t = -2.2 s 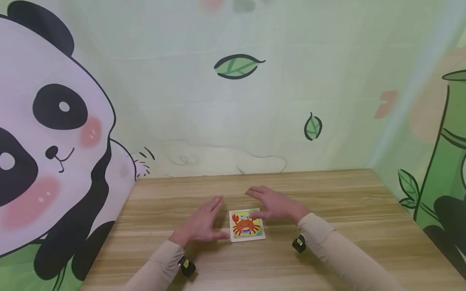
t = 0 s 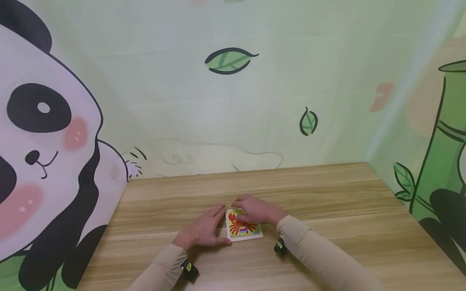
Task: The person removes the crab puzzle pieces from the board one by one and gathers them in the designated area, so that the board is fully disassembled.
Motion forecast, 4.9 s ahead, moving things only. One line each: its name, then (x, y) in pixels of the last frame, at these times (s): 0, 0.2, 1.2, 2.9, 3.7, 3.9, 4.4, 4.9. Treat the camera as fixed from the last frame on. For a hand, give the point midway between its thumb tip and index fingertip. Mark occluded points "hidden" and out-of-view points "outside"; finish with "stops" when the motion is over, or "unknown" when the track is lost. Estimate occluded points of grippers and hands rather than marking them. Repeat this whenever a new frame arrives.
yellow puzzle piece with red crab claw: (232, 216) (232, 216) (232, 216) (234, 214) (238, 210) (240, 209) (247, 207) (257, 204)
right hand: (231, 207) (230, 207) (229, 211) (230, 211) (233, 207) (235, 207) (241, 204) (251, 202)

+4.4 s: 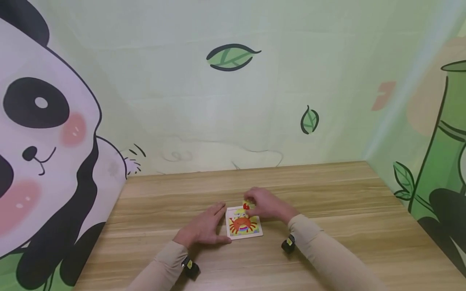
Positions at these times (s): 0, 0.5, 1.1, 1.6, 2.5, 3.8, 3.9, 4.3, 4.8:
yellow puzzle piece with red crab claw: (248, 205) (257, 203) (269, 202) (276, 203) (287, 202) (288, 205) stops
right hand: (241, 202) (251, 200) (262, 199) (268, 199) (279, 200) (283, 203) stops

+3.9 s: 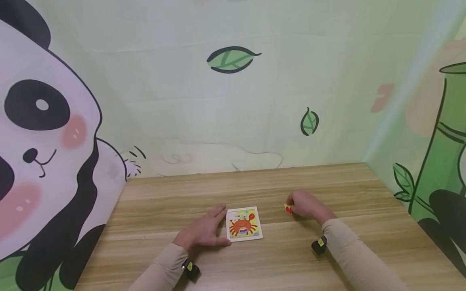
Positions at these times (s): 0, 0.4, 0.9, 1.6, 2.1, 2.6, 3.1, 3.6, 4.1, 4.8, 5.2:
right hand: (284, 204) (283, 205) (283, 204) (267, 198) (257, 200) (249, 203) (242, 207) (237, 208) (235, 209) stops

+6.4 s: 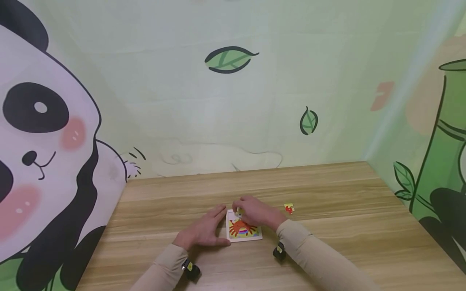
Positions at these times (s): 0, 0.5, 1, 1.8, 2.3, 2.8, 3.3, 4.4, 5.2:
yellow puzzle piece with crab eyes: (240, 212) (242, 210) (243, 210) (248, 207) (252, 204) (260, 201) (267, 197) (284, 200) (297, 201)
right hand: (235, 209) (236, 208) (237, 207) (241, 204) (246, 201) (253, 198) (259, 195) (276, 196) (287, 198)

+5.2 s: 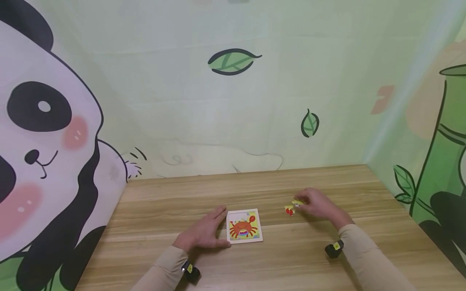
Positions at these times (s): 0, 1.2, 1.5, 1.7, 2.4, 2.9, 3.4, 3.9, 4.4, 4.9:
right hand: (288, 199) (295, 202) (295, 203) (296, 204) (295, 204) (294, 203) (284, 201) (276, 201) (267, 203) (260, 205)

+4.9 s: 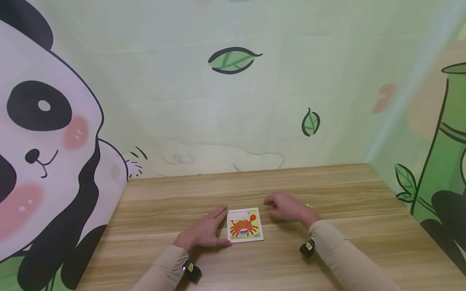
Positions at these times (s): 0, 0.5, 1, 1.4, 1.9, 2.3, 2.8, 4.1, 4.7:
right hand: (261, 204) (252, 207) (247, 209) (245, 210) stops

